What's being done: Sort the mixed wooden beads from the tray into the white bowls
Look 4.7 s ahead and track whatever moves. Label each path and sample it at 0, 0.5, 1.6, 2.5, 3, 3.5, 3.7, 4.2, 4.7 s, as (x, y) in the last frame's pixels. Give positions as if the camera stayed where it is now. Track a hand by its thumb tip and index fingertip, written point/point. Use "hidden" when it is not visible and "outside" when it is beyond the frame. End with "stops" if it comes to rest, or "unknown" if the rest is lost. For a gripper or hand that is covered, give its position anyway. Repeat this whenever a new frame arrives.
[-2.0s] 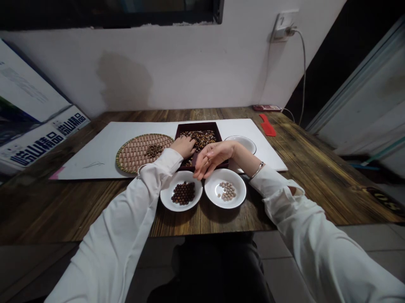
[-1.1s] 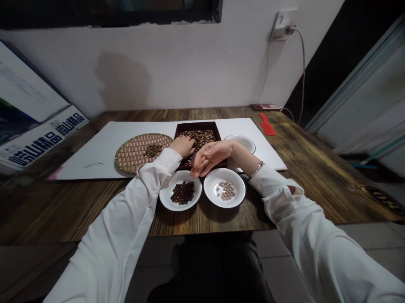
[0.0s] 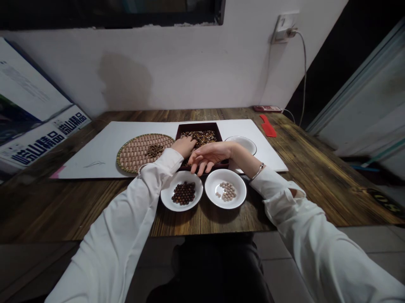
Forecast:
left hand: (194, 149)/(193, 146) (193, 146)/(193, 146) (195, 147)/(195, 144) (195, 149)/(196, 146) (195, 141)/(199, 138) (198, 137)/(202, 132) (198, 136)/(201, 130) stops
right hand: (193, 156)/(190, 164) (191, 154)/(188, 161) (191, 157)/(188, 163) (190, 157)/(188, 162) (190, 157)/(186, 162) (194, 148)/(192, 148) (195, 141)/(195, 141) (197, 140)/(195, 141) (199, 135)/(197, 136)

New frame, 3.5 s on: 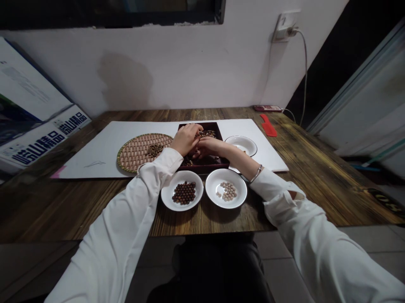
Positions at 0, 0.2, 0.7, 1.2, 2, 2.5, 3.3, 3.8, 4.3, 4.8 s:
left hand: (198, 137)/(202, 132) (198, 136)/(202, 129) (201, 133)/(202, 127) (198, 134)/(202, 127) (197, 133)/(198, 126) (197, 132)/(197, 129) (197, 137)/(201, 131) (197, 132)/(196, 135) (193, 132)/(195, 132) (191, 131)/(191, 133)
right hand: (194, 148)/(192, 147) (195, 141)/(195, 140) (197, 140)/(195, 140) (199, 135)/(197, 135) (199, 131)/(198, 132) (201, 128)/(196, 129) (196, 135)/(197, 138) stops

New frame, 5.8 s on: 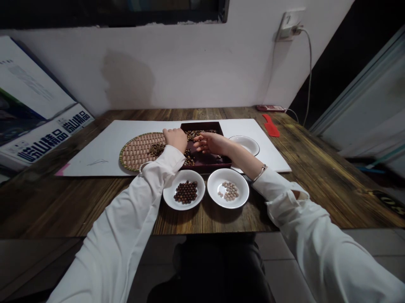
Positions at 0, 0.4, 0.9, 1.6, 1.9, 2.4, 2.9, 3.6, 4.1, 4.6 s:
left hand: (181, 133)/(179, 135) (180, 135)/(179, 138) (178, 136)/(178, 138) (178, 135)/(178, 137) (178, 136)/(178, 137) (180, 136)/(178, 137) (180, 137)/(179, 137) (182, 139)/(178, 137) (183, 140)/(179, 139) (187, 145)/(187, 142)
right hand: (200, 134)/(196, 139) (199, 133)/(196, 140) (199, 133)/(196, 140) (199, 134)/(196, 140) (199, 135)/(196, 140) (198, 137)/(195, 141) (198, 137)/(194, 141) (197, 139)/(195, 142) (198, 142)/(196, 145) (194, 154)/(191, 153)

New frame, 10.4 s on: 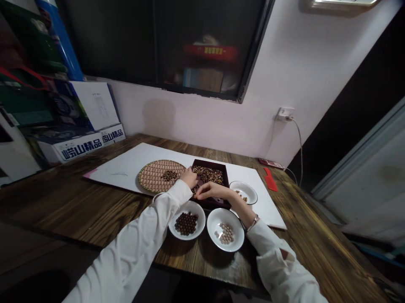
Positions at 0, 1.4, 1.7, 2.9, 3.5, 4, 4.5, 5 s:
right hand: (198, 200)/(195, 198) (198, 199)/(196, 199) (195, 198)/(195, 198) (199, 197)/(199, 195) (198, 197)/(197, 194) (199, 193)/(199, 192) (201, 191)/(200, 190) (203, 192)/(200, 191)

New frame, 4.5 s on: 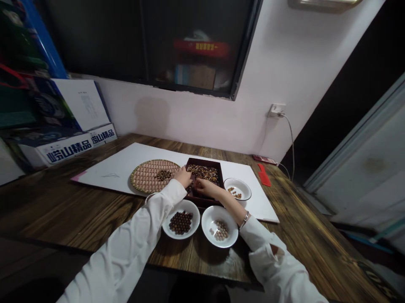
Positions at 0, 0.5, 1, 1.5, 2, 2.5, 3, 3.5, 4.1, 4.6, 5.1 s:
right hand: (196, 189)/(195, 188) (197, 190)/(195, 190) (200, 188)/(199, 186) (201, 188)/(199, 185) (201, 185)/(199, 186) (201, 182)/(201, 184) (208, 179)/(206, 177) (210, 180)/(207, 179) (212, 178)/(210, 178) (216, 177)/(215, 178) (221, 178)/(219, 179)

